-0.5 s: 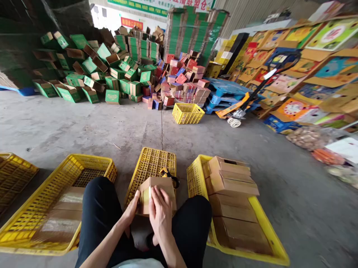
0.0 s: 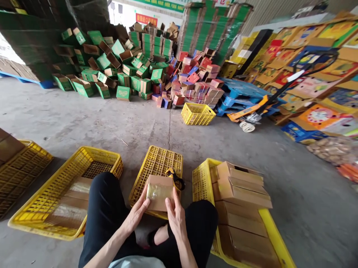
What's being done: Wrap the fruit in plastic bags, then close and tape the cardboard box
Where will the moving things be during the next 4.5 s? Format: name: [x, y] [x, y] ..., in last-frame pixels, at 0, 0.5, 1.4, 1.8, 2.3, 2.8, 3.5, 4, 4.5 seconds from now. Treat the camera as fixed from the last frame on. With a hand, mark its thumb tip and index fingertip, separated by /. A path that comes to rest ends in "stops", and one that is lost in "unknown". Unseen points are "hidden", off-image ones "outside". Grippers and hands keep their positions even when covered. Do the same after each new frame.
left hand: [148, 199]/[147, 184] [157, 214]/[159, 196] [156, 210]/[164, 197] [157, 209]/[165, 196] [157, 208]/[167, 197] [165, 217]/[169, 196] [163, 211]/[157, 180] [162, 208]/[158, 185] [164, 210]/[160, 186]
right hand: [169, 199]/[174, 187] [168, 207]/[178, 191] [166, 208]/[167, 194] [166, 208]/[167, 196] [168, 210]/[170, 198] [170, 208]/[167, 200] [170, 198]/[167, 195] [162, 191]/[157, 184] [162, 194]/[158, 182]

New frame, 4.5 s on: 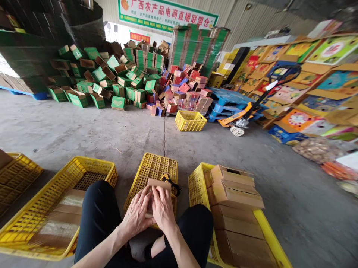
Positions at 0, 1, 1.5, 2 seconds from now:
left hand: [158, 214]/[153, 190] [156, 220]/[151, 195] [163, 218]/[163, 192] [163, 218]/[164, 192]
right hand: [156, 198]/[151, 186] [167, 203]/[168, 192] [165, 190]/[168, 182] unknown

